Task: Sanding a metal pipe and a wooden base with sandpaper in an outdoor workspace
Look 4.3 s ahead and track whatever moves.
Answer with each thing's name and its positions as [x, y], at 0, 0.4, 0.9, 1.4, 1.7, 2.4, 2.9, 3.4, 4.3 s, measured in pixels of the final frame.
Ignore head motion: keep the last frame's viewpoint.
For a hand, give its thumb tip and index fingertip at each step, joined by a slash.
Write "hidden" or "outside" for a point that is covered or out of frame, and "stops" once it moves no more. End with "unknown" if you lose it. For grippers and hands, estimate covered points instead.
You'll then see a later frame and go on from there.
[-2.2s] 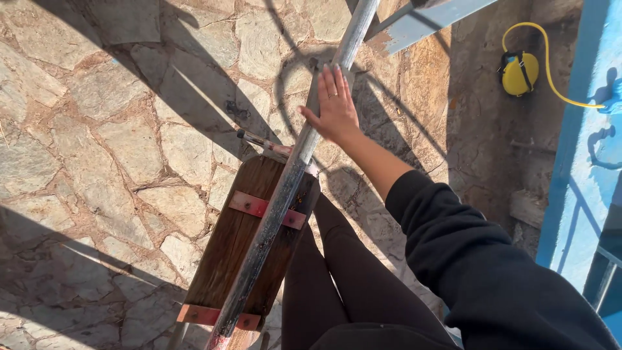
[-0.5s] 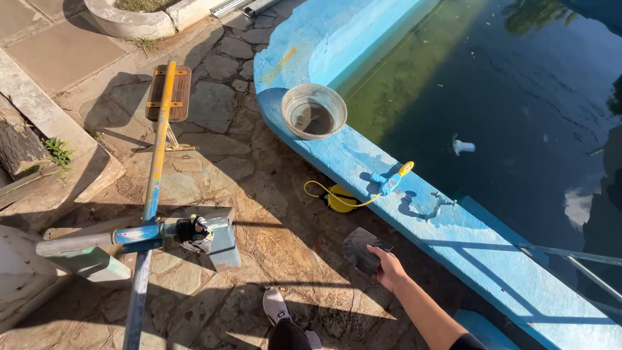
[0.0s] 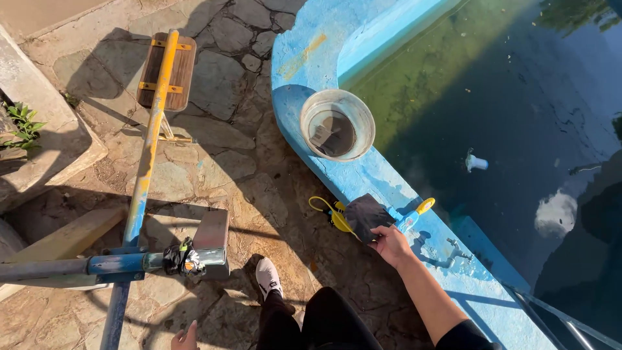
dark sandpaper sheet: [367, 217] [355, 150] [321, 128] [321, 128] [321, 128] [321, 128] [321, 128] [321, 128] hidden
black rag with green trim: [183, 260] [183, 260] [179, 262] [218, 242] [290, 203] outside outside outside outside
right hand: [371, 230]/[382, 229] [360, 150]/[361, 146] [331, 144]/[331, 134] [324, 173]/[324, 168] [289, 191]/[283, 194] outside outside outside outside

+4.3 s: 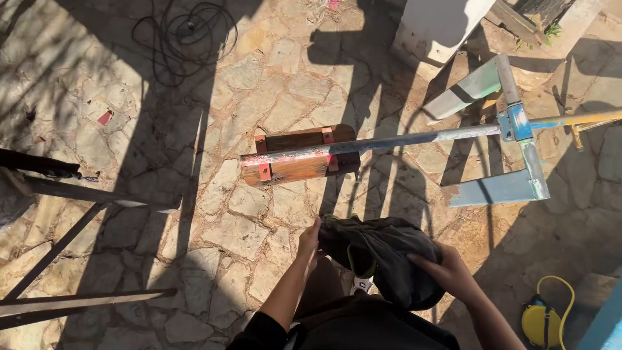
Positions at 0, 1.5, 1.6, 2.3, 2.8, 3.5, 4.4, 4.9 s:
black rag with green trim: [384, 255] [315, 150] [331, 150] [354, 147] [336, 147] [330, 151] [405, 151] [455, 165]
metal pipe seesaw with wooden seats: [437, 137] [327, 118] [335, 116] [322, 127] [339, 109] [354, 115] [368, 120] [368, 197]
left hand: [319, 216]/[325, 231] [245, 170]/[250, 181] [244, 168]/[250, 178] [238, 163]/[247, 178] [234, 164]/[245, 179] [230, 164]/[239, 178] [223, 162]/[226, 181] unknown
right hand: [411, 257]/[406, 248] [293, 152]/[297, 146] [313, 149]/[318, 143] [339, 139]/[345, 138] [306, 148]/[315, 144] [322, 139]/[336, 129] [419, 140]/[439, 136] [465, 149]/[479, 144]

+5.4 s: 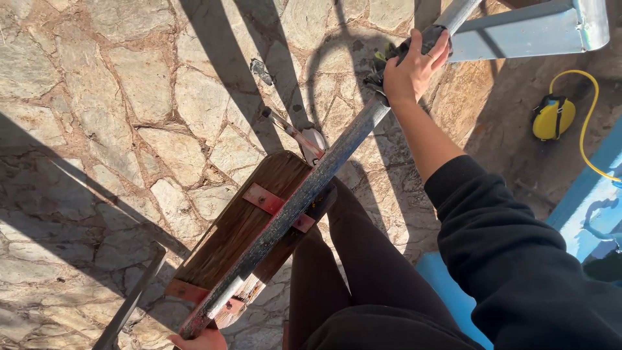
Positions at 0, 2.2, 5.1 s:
black rag with green trim: [403, 60] outside hidden
metal pipe seesaw with wooden seats: [328, 165] outside outside
left hand: [192, 316]/[163, 332] [427, 240]/[411, 230] unknown
right hand: [402, 60]/[413, 32] outside outside

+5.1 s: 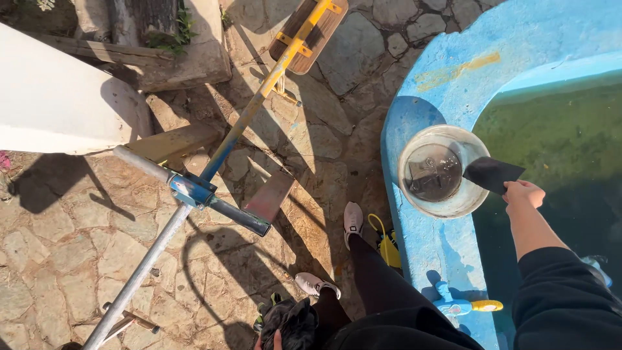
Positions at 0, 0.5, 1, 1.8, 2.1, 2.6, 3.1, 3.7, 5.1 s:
dark sandpaper sheet: [492, 174] [390, 185] [220, 233] [112, 319] outside outside outside outside outside
metal pipe seesaw with wooden seats: [192, 191] [192, 191] [192, 191] [89, 338] [108, 335] [106, 346] outside outside outside
right hand: [506, 184]/[512, 182] [398, 193]/[412, 186] [248, 228]/[251, 221] [155, 306]/[158, 309] [146, 344]/[155, 345] outside/[93, 347] outside/[94, 340] stops

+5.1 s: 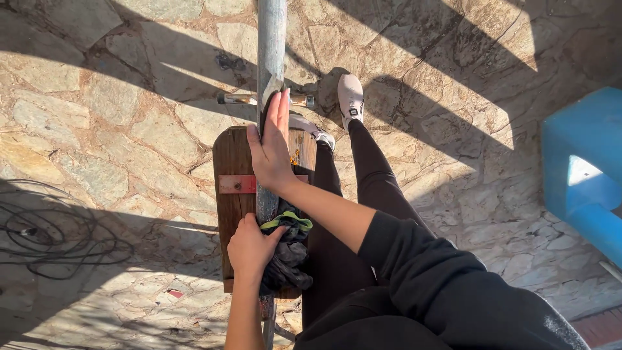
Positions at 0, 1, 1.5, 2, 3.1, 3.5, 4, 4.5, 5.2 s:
dark sandpaper sheet: [271, 101] [270, 102] [278, 43] [263, 109] [256, 80] outside outside [250, 30] outside
black rag with green trim: [288, 251] [286, 251] [285, 244] [284, 247] [286, 246] [293, 243] [299, 235] [298, 244] [299, 243]
metal pipe seesaw with wooden seats: [269, 146] [269, 147] [269, 143] [268, 143] [274, 145] [288, 103] [291, 109] [287, 125] [287, 108]
left hand: [284, 230]/[253, 220] [283, 227]/[254, 218] [283, 225]/[255, 224] [282, 223]/[254, 221] [279, 229]/[253, 217] [289, 226]/[262, 220] [296, 226]/[269, 223] stops
right hand: [252, 124]/[277, 90] [252, 125]/[273, 91] [262, 59]/[292, 30] [244, 145]/[257, 109] [237, 124]/[243, 75] outside [230, 42]/outside [225, 87]/[240, 17] outside

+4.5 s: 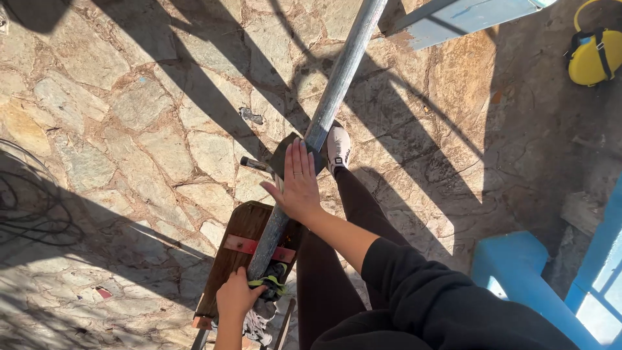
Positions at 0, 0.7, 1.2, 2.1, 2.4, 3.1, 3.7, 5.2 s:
dark sandpaper sheet: [293, 156] [323, 91] [317, 112] [305, 146] [310, 130] [322, 94] [302, 140] hidden
metal pipe seesaw with wooden seats: [287, 199] [292, 186] [296, 179] [285, 195] [294, 181] [291, 187] [289, 198] [296, 185]
right hand: [261, 185]/[289, 146] [294, 104]/[340, 82] [342, 13]/[367, 8] [272, 181]/[289, 133] [321, 30]/outside [283, 132]/[305, 89] [271, 156]/[305, 128] [337, 31]/[360, 8]

